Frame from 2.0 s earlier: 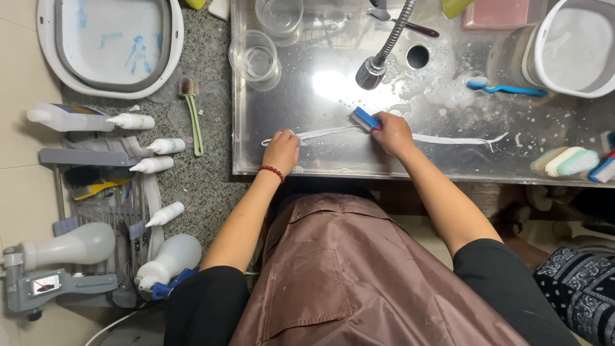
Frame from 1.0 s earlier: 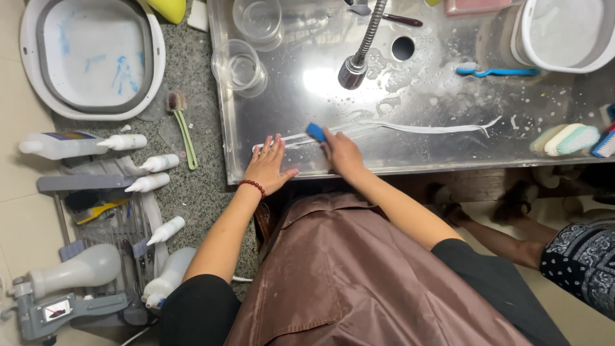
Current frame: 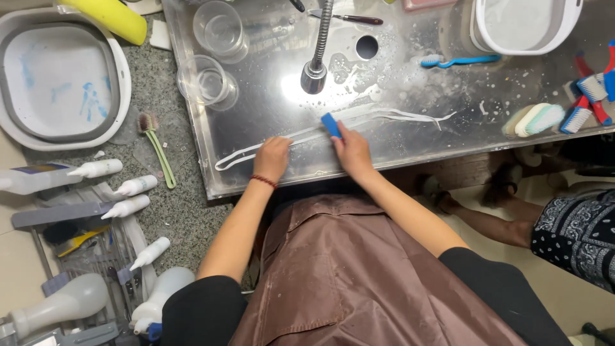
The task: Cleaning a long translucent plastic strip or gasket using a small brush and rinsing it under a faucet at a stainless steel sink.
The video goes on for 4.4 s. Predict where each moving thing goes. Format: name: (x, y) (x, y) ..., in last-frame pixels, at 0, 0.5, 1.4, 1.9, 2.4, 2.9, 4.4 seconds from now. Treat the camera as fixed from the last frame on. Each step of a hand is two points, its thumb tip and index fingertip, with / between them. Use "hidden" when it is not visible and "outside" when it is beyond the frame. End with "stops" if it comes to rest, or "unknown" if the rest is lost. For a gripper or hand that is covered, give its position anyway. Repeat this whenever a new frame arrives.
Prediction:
long white strip: (322, 130) (314, 132) (283, 149) (276, 163) (275, 165) stops
blue and red scrub brush: (334, 130) (394, 115) (365, 115) (336, 132) (351, 125) (376, 107) (408, 98)
left hand: (287, 147)/(291, 141) (284, 144)/(289, 139) (256, 164)/(258, 161) (317, 147)/(314, 142) (311, 148)/(309, 147) stops
right hand: (332, 138)/(337, 121) (388, 122)/(396, 107) (364, 123)/(366, 107) (339, 140)/(338, 122) (355, 134)/(353, 120) (375, 114)/(378, 101) (405, 105)/(410, 92)

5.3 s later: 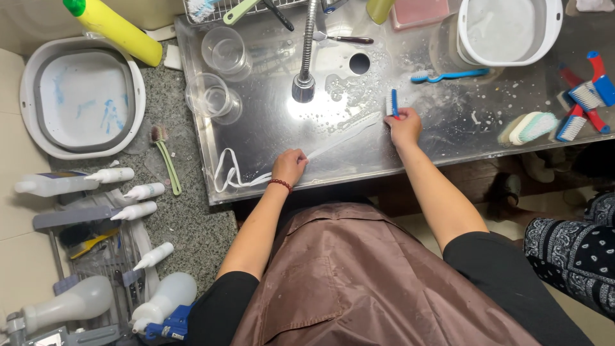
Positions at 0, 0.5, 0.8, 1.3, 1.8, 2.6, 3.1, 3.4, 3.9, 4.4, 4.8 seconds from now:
long white strip: (271, 176) (266, 175) (265, 175) (267, 178) (254, 187) (394, 74) (432, 122) (406, 127) (397, 127) (396, 128) (387, 129)
blue and red scrub brush: (394, 108) (431, 149) (425, 162) (424, 163) (423, 161) (398, 83) (444, 117) (373, 140) (319, 149) (301, 157) (304, 151)
left hand: (306, 163)/(303, 163) (371, 120)/(365, 115) (373, 110)/(367, 110) (363, 121)/(362, 115) (368, 117)/(366, 115) outside (308, 145)/(306, 140) (299, 163)/(297, 154) (290, 163)/(286, 156) stops
right hand: (385, 118)/(396, 112) (420, 156)/(427, 154) (415, 170)/(419, 168) (416, 170)/(417, 167) (415, 169)/(416, 164) (386, 101)/(388, 87) (434, 124)/(446, 116) (366, 154)/(378, 139) (324, 154)/(323, 143) (307, 164)/(304, 150) (309, 158)/(307, 143)

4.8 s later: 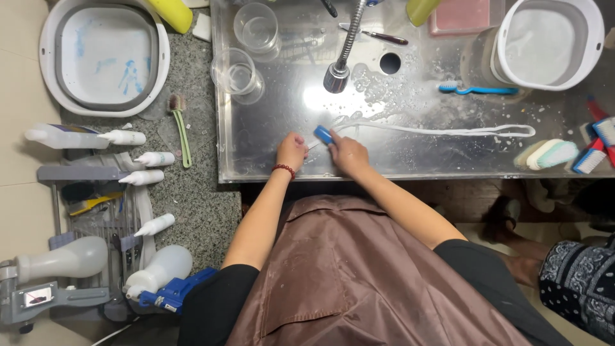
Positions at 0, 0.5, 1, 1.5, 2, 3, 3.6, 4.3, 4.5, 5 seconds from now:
long white strip: (413, 130) (386, 126) (381, 123) (368, 117) (355, 119) (333, 139) (313, 147) (299, 142) (282, 125) (326, 98)
blue and red scrub brush: (327, 138) (312, 140) (335, 126) (343, 127) (344, 132) (404, 117) (453, 100) (432, 107) stops
left hand: (304, 149)/(303, 145) (272, 153)/(272, 148) (273, 156)/(274, 155) (296, 152)/(292, 146) (301, 147)/(299, 149) (328, 142)/(324, 141) (295, 153)/(290, 154) (292, 155)/(288, 148) (273, 127)/(272, 126) (326, 80)/(329, 81)
right hand: (331, 146)/(330, 131) (325, 149)/(324, 133) (345, 137)/(348, 122) (337, 142)/(338, 125) (341, 142)/(340, 126) (373, 131)/(377, 118) (410, 115)/(417, 102) (368, 31)/(383, 13) outside (342, 68)/(325, 79)

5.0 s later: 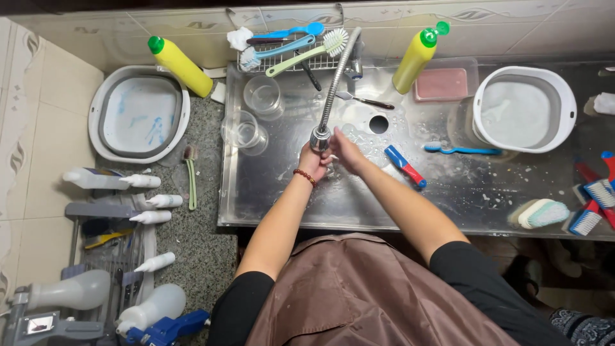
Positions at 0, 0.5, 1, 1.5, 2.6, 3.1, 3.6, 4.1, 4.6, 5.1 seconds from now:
long white strip: (323, 154) (303, 158) (315, 164) (315, 171) (327, 167) (313, 167) (320, 166) hidden hidden hidden
left hand: (323, 139)/(325, 140) (274, 146)/(277, 151) (306, 150)/(316, 153) (309, 147)/(313, 153) (317, 159)/(325, 156) (301, 147)/(308, 141) (295, 149)/(314, 141) (311, 154)/(316, 144) (313, 152)/(326, 151) (326, 164)/(332, 163)
right hand: (337, 129)/(323, 138) (326, 154)/(326, 158) (316, 165)/(311, 159) (316, 157)/(310, 157) (331, 154)/(316, 149) (325, 152)/(313, 149) (334, 149)/(323, 144) (325, 155)/(319, 156) (324, 155)/(315, 159) (329, 151)/(322, 156)

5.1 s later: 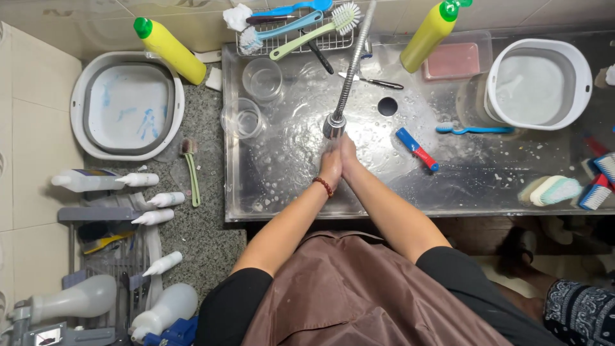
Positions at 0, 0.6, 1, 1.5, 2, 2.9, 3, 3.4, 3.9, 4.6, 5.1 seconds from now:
long white strip: hidden (335, 148) (330, 151) (330, 150) (330, 144) (329, 154) (329, 154) (338, 164) (334, 158) (327, 149) (309, 143)
left hand: (334, 147)/(340, 145) (323, 134)/(331, 132) (295, 134)/(308, 122) (316, 136)/(330, 135) (323, 148)/(321, 131) (323, 134)/(328, 136) (321, 128)/(325, 138) (340, 138)/(340, 143) (337, 132)/(333, 122) (318, 130)/(336, 132) (297, 121)/(300, 133)
right hand: (337, 134)/(329, 139) (343, 131)/(330, 128) (338, 128)/(321, 128) (333, 130)/(328, 135) (349, 124)/(334, 122) (337, 134)/(329, 139) (332, 139)/(325, 139) (347, 124)/(335, 133) (335, 129)/(323, 132) (323, 143)/(326, 143) (335, 151)/(329, 153)

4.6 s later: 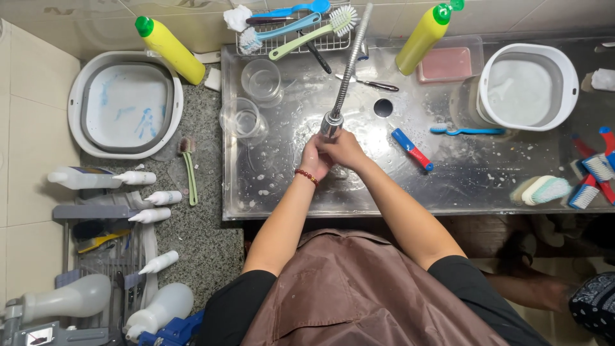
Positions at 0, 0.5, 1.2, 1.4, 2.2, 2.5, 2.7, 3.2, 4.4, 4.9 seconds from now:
long white strip: (324, 147) (306, 141) (327, 150) (333, 147) (327, 145) (325, 149) hidden hidden (328, 147) (324, 144)
left hand: (314, 128)/(332, 130) (293, 119)/(296, 131) (316, 135)/(327, 137) (331, 143)/(329, 139) (311, 133)/(329, 131) (305, 130)/(319, 121) (319, 135)/(330, 127) (330, 135)/(337, 132) (316, 132)/(329, 136) (305, 135)/(324, 127)
right hand: (319, 141)/(323, 141) (331, 149)/(326, 151) (330, 133)/(326, 132) (337, 133)/(331, 134) (334, 127)/(323, 134) (330, 131)/(316, 128) (327, 133)/(322, 133) (337, 118)/(326, 122) (337, 130)/(324, 129) (342, 116)/(321, 122)

